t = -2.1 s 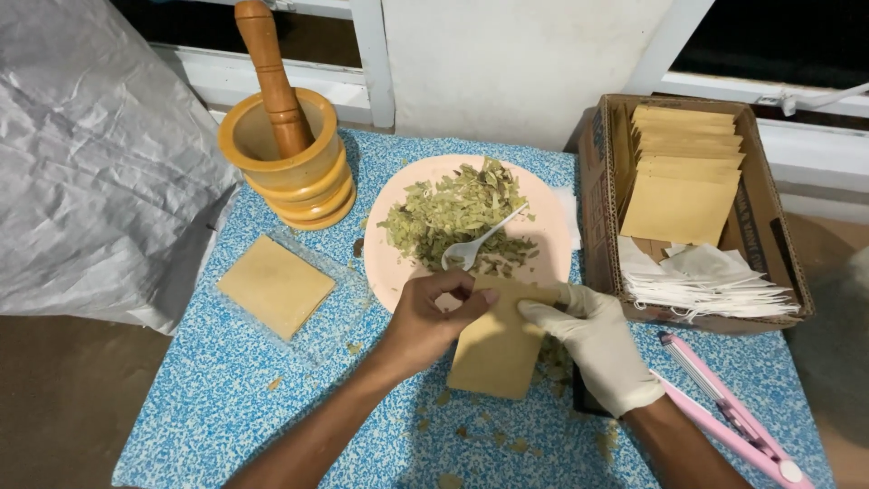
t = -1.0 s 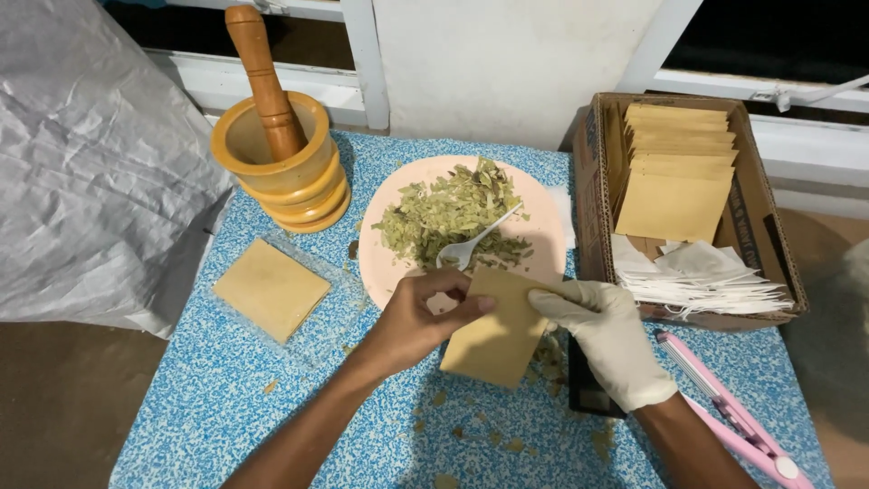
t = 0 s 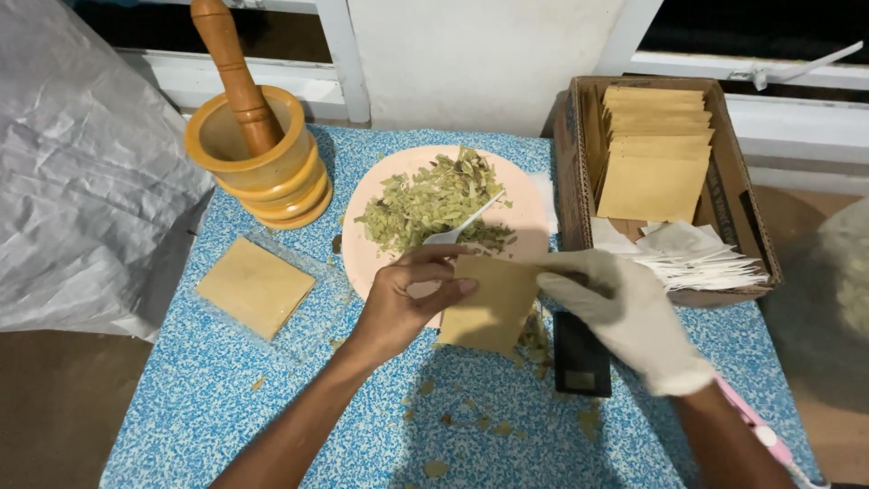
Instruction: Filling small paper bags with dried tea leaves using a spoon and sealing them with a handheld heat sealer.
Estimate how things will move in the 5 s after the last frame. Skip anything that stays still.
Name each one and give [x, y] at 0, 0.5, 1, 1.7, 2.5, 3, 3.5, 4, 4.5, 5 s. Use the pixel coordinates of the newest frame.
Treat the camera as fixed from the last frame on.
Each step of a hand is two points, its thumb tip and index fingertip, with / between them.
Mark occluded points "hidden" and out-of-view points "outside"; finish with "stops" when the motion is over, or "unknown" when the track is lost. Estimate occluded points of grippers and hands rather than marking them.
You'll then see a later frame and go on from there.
brown paper bag: [490, 306] [492, 307] [491, 306] [489, 310] [484, 320] [486, 328] stops
pink handheld heat sealer: [744, 414] [744, 414] [679, 373] [592, 339] [502, 282] [511, 286] [513, 292] stops
left hand: [471, 281]/[465, 290] [471, 290]/[468, 292] [470, 289]/[472, 284] [471, 291]/[477, 286] [477, 303]/[477, 292] [484, 311]/[491, 294] stops
right hand: [539, 285]/[534, 269] [637, 378]/[650, 324] [658, 392]/[687, 333] [595, 361]/[610, 280] [508, 316]/[542, 284] [517, 315]/[536, 297] [521, 318]/[548, 310] [520, 319]/[551, 311] [520, 320]/[545, 305] [521, 321]/[558, 319]

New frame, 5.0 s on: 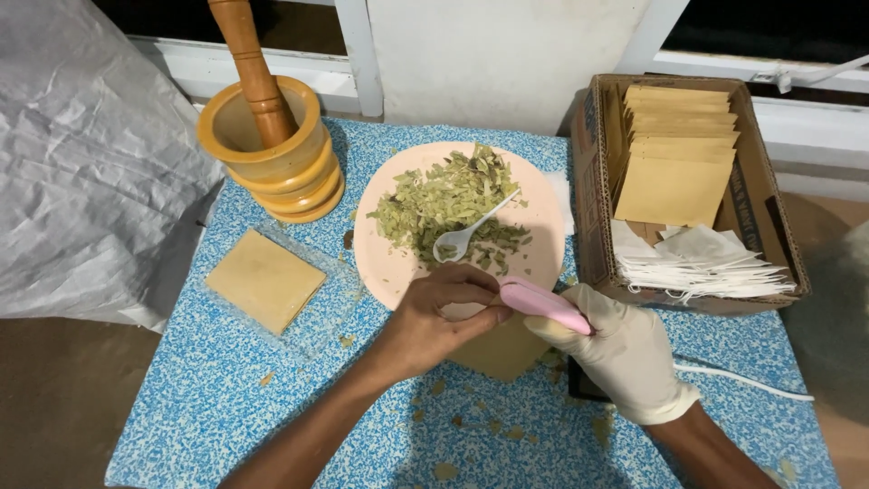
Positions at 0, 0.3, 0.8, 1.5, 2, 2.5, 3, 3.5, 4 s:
brown paper bag: [504, 336] [504, 335] [505, 336] [504, 336] [504, 337] [504, 336] [517, 312] stops
pink handheld heat sealer: [547, 306] [547, 307] [548, 307] [548, 306] [548, 306] [549, 305] [576, 294] [581, 293] [585, 288]
left hand: [504, 320]/[509, 302] [506, 318]/[510, 305] [506, 318]/[510, 303] [506, 319]/[508, 304] [504, 317]/[508, 304] [505, 318]/[507, 303] [508, 333]/[492, 290] [507, 351]/[518, 313] [504, 344]/[517, 303]
right hand: [537, 326]/[574, 324] [537, 328]/[577, 323] [538, 331]/[573, 319] [540, 330]/[568, 318] [541, 326]/[565, 315] [541, 334]/[566, 301] [563, 311]/[592, 305] [587, 296]/[583, 296] [569, 304]/[609, 321]

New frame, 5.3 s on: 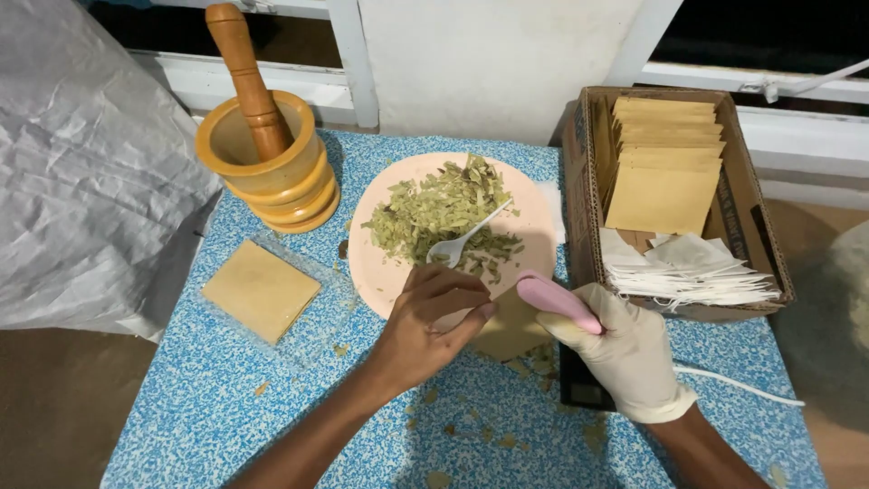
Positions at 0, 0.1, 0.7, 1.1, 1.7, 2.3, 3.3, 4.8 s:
left hand: [492, 312]/[490, 300] [492, 312]/[492, 304] [493, 313]/[493, 305] [493, 313]/[493, 308] [492, 311]/[495, 309] [494, 312]/[498, 311] [494, 314]/[497, 318] [492, 313]/[497, 309]
right hand: [550, 324]/[580, 304] [554, 320]/[578, 313] [559, 318]/[590, 327] [542, 328]/[552, 301] [548, 330]/[580, 301] [579, 314]/[544, 310] [556, 323]/[584, 317] [545, 332]/[583, 311]

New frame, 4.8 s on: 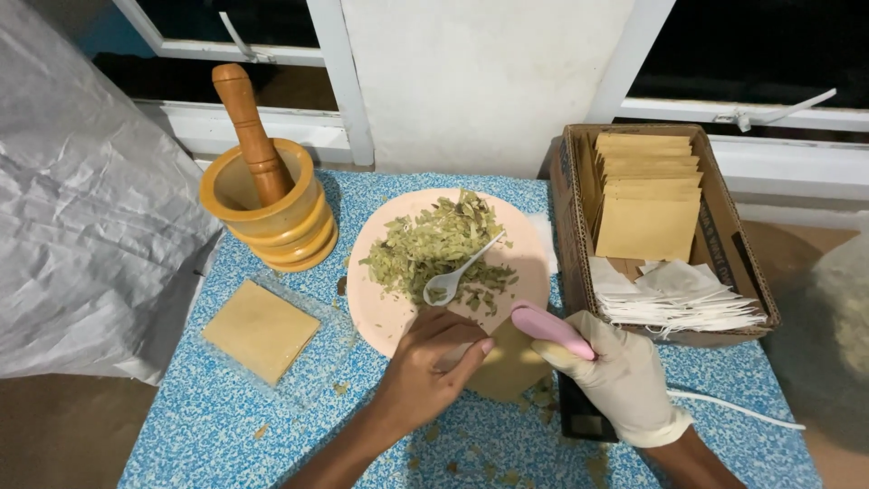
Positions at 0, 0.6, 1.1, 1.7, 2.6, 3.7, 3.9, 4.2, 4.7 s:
right hand: [541, 361]/[577, 338] [539, 365]/[577, 331] [554, 346]/[541, 330] [542, 358]/[574, 328] [541, 354]/[575, 342] [540, 345]/[564, 348] stops

